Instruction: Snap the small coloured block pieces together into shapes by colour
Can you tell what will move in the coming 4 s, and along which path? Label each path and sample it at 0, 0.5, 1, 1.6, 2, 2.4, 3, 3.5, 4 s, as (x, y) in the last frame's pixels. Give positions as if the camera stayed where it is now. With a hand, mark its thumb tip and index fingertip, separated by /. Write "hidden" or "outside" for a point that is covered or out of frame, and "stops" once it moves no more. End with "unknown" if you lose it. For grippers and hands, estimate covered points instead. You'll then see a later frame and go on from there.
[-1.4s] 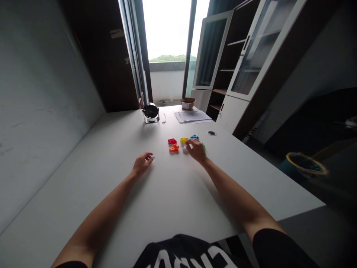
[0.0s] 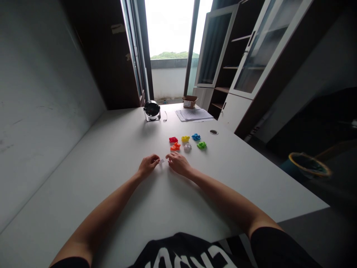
small white block piece: (162, 162) (163, 164) (162, 161) (162, 164) (163, 164) (165, 162) (192, 149) (191, 151) hidden
right hand: (168, 162)/(166, 160) (164, 166)/(165, 162) (167, 164)/(165, 161) (167, 167)/(163, 164) (169, 167)/(164, 165) (169, 165)/(168, 164) (192, 147)/(193, 146) (192, 149)/(192, 146) (187, 148)/(185, 146)

